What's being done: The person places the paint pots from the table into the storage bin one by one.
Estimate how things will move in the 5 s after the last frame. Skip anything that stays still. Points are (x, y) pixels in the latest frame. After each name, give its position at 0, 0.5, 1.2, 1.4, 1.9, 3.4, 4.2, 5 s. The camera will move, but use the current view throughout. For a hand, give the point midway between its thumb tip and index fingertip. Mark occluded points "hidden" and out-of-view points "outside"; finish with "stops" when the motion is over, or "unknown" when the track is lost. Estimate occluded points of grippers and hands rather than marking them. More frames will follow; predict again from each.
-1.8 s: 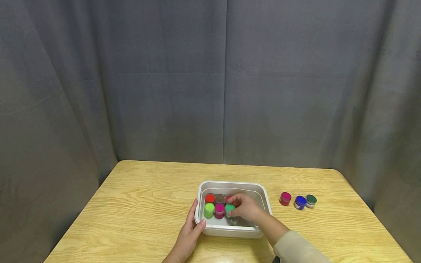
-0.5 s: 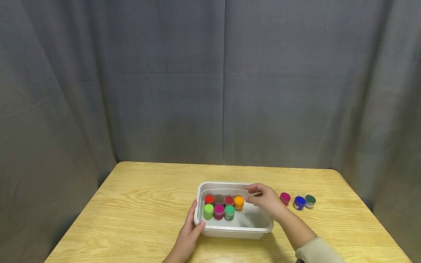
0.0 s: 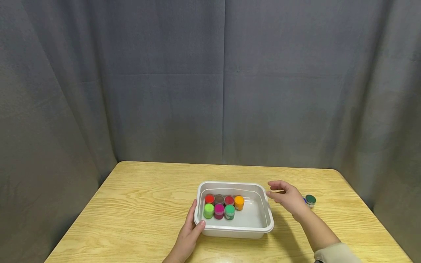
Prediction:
blue paint pot: (299, 202) (299, 202) (299, 202) (299, 202) (299, 204) (294, 198) (270, 191) (243, 199)
right hand: (265, 186) (283, 189) (294, 192) (293, 193) (292, 195) (286, 191) (264, 185) (239, 195)

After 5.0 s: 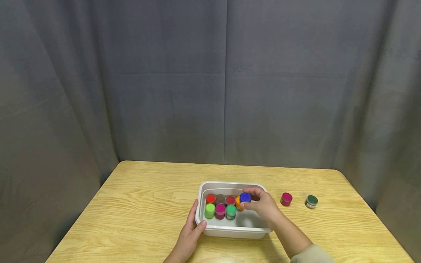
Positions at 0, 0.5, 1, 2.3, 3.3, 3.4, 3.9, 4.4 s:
blue paint pot: (245, 199) (242, 205) (241, 208) (242, 213) stops
right hand: (241, 195) (238, 201) (238, 204) (241, 193) (275, 182) (277, 182) (282, 185) (282, 190)

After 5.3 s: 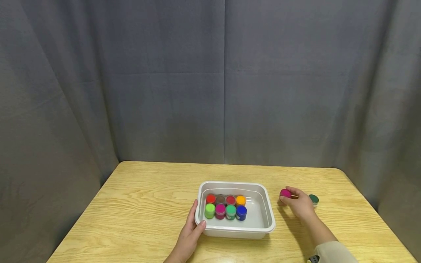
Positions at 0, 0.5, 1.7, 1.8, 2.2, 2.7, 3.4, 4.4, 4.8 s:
magenta paint pot: (285, 195) (281, 190) (245, 196) (242, 198) (232, 206) (228, 214) (226, 216) (224, 220) (224, 220)
right hand: (280, 188) (275, 184) (240, 190) (237, 192) (228, 202) (225, 209) (223, 212) (226, 206) (240, 193)

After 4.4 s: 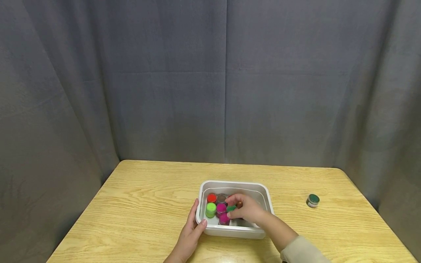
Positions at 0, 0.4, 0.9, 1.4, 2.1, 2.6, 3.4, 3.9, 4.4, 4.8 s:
dark green paint pot: (313, 201) (313, 201) (313, 201) (313, 201) (313, 201) (313, 200) (310, 198) (297, 186) (280, 182) (262, 188)
right hand: (227, 205) (241, 193) (264, 182) (288, 179) (307, 185) (308, 188) (305, 189) (292, 178) (275, 176) (257, 182)

